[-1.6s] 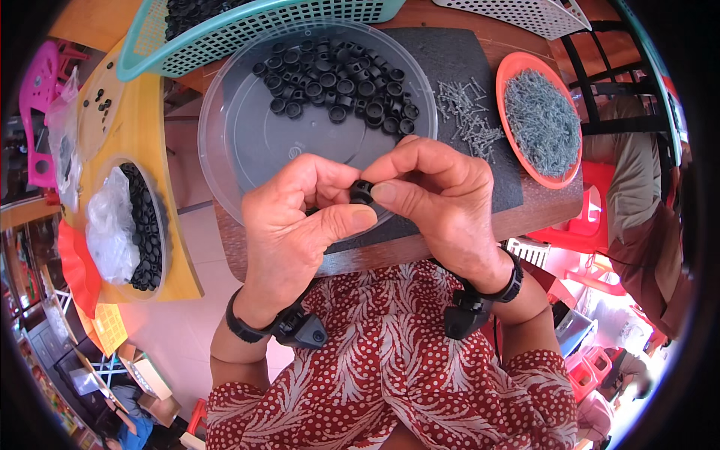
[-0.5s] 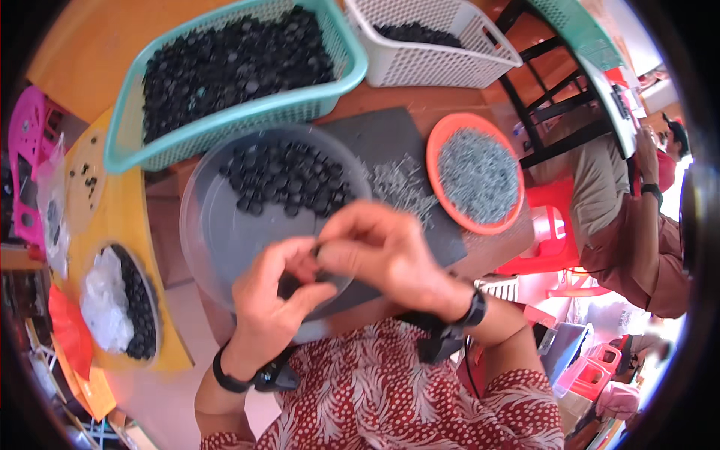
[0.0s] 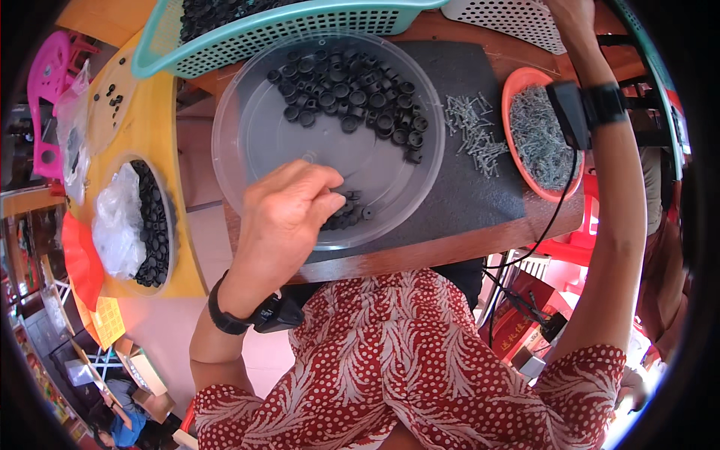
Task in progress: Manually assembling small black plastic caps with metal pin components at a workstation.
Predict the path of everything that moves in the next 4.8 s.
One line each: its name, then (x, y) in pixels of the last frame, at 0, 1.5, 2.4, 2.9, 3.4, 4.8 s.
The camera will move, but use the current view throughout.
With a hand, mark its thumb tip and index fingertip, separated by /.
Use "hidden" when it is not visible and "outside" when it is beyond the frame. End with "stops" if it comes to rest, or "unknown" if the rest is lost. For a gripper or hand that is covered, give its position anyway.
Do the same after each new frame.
small black plastic cap: hidden hidden (376, 197) (377, 197) (374, 202) (324, 163)
left hand: (328, 200)/(331, 182) (360, 176)/(358, 163) (377, 210)/(372, 182) (378, 215)/(379, 181) (380, 215)/(376, 188) (317, 163)/(322, 151)
right hand: outside (468, 152)/(475, 153) (398, 198)/(400, 176) (400, 193)/(396, 173) (389, 196)/(389, 178) (364, 184)/(364, 176)

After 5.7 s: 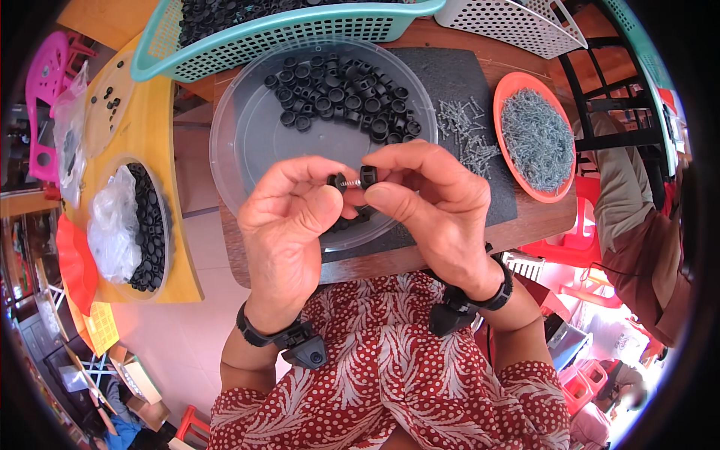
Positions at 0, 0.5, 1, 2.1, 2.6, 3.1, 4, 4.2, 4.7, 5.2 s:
small black plastic cap: (338, 182) (350, 190) (357, 195) (365, 207) (372, 209) hidden hidden hidden hidden hidden
black plastic ring housing: (368, 177) (380, 185) (375, 190) (375, 199) (379, 203) (378, 205) (384, 203) stops
left hand: (332, 186)/(332, 164) (360, 205)/(340, 173) (367, 210)/(347, 184) (375, 226)/(364, 181) (384, 228)/(371, 189) (383, 225)/(372, 192) (395, 227)/(384, 192) (398, 222)/(385, 189) (402, 222)/(385, 190) (402, 223)/(385, 197)
right hand: (374, 197)/(377, 168) (389, 197)/(379, 164) (387, 200)/(377, 167) (390, 209)/(389, 184) (392, 209)/(392, 190) (390, 215)/(390, 196) (393, 211)/(399, 194) stops

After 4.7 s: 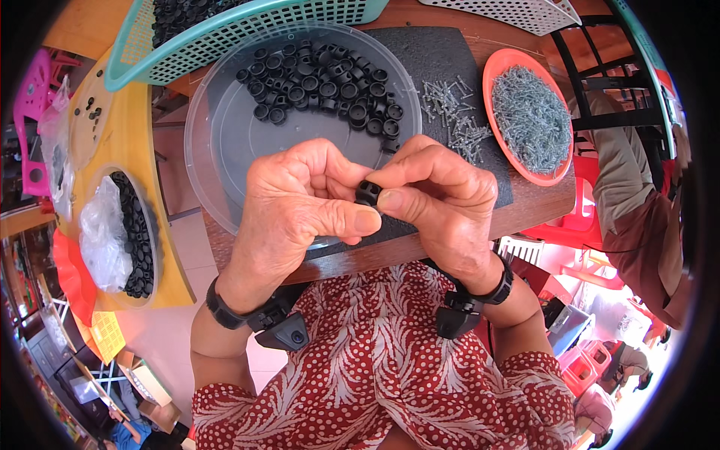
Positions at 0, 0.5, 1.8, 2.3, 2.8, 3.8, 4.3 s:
left hand: (384, 215)/(366, 181) (384, 216)/(365, 189) (275, 189)/(260, 162) (306, 205)/(310, 183) (308, 195)/(305, 186) (294, 201)/(291, 191) (258, 184)/(255, 177)
right hand: (379, 200)/(383, 185) (378, 204)/(380, 187) (491, 19)/(482, 10) outside outside (427, 91)/(425, 81) (405, 94)/(409, 92)

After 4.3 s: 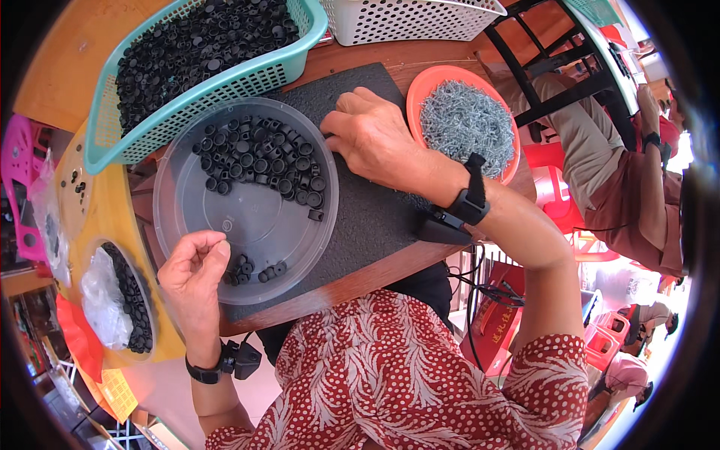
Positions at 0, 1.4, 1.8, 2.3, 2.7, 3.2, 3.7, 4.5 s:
small black plastic cap: hidden (280, 237) (284, 244) (281, 242) (284, 243) (287, 253) (262, 248) (248, 232)
small metal pin: hidden hidden hidden (288, 241) (290, 239) (281, 240) (273, 242) (256, 226)
black plastic ring housing: hidden hidden hidden hidden hidden hidden (289, 188) (271, 240)
left hand: (223, 245)/(220, 239) (285, 248)/(282, 222) (287, 252)/(283, 228) (284, 252)/(275, 228) (285, 251)/(278, 228) (287, 258)/(283, 241) (261, 252)/(255, 236) (241, 238)/(241, 220)
right hand: (338, 141)/(341, 138) (293, 238)/(292, 220) (294, 236)/(293, 219) (302, 235)/(303, 223) (301, 237)/(303, 228) (301, 255)/(301, 247) (309, 194)/(296, 174) (283, 243)/(273, 225)

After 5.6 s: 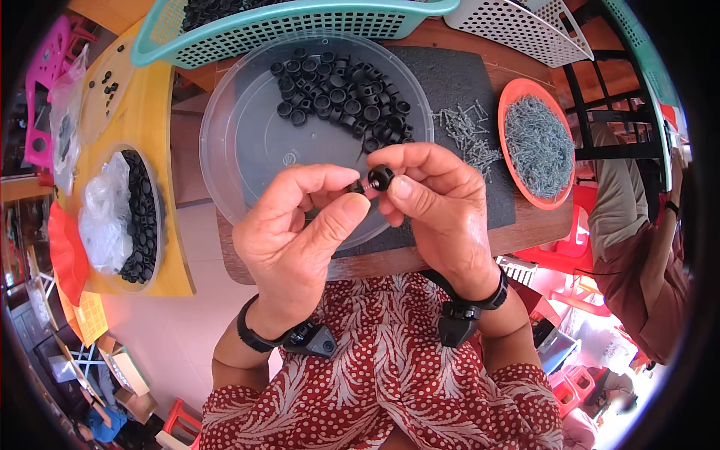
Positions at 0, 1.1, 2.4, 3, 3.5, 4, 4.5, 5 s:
black plastic ring housing: (380, 178) (380, 181) (368, 186) (375, 196) (377, 199) (375, 206) (372, 217) (482, 74)
left hand: (358, 202)/(345, 176) (369, 201)/(357, 181) (374, 209)/(349, 177) (379, 218)/(361, 178) (389, 219)/(368, 191) (397, 222)/(366, 201) (386, 231)/(351, 214) (266, 183)/(261, 170)
right hand: (391, 184)/(378, 157) (392, 188)/(378, 159) (385, 191)/(370, 166) (392, 195)/(386, 181) (393, 198)/(387, 188) (387, 205)/(381, 195) (386, 241)/(380, 210) (495, 68)/(467, 74)

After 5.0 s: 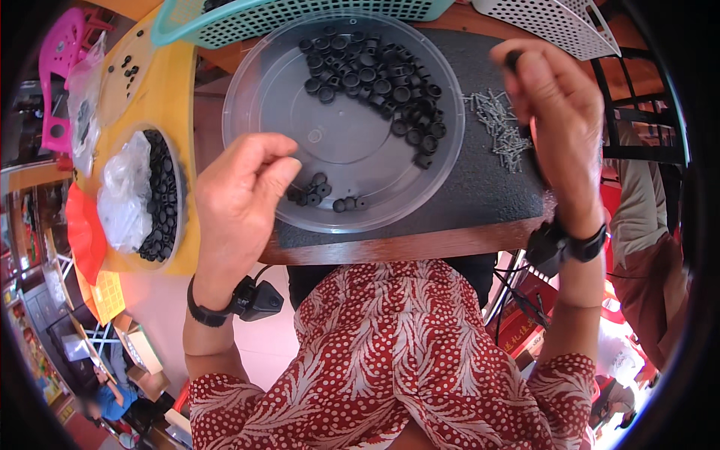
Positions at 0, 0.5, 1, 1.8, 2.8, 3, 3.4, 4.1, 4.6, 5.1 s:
small black plastic cap: hidden hidden (366, 183) (382, 182) (376, 182) (376, 182) (376, 182) (376, 179) (390, 185) (392, 188)
small metal pin: hidden hidden hidden hidden hidden hidden hidden hidden (472, 163) (406, 195)
left hand: (290, 163)/(285, 150) (344, 218)/(348, 205) (359, 196)/(341, 186) (377, 197)/(368, 180) (377, 189)/(367, 167) (377, 189)/(366, 167) (377, 192)/(368, 168) (376, 190)/(367, 165) (391, 199)/(381, 162) (394, 208)/(389, 167)
right hand: (527, 54)/(498, 59) outside (530, 3)/outside (401, 188)/(404, 178) (473, 102)/(468, 93) (472, 109)/(469, 104) (481, 132)/(484, 125) (485, 157)/(495, 156) (489, 179)/(496, 169) (427, 204)/(430, 187)

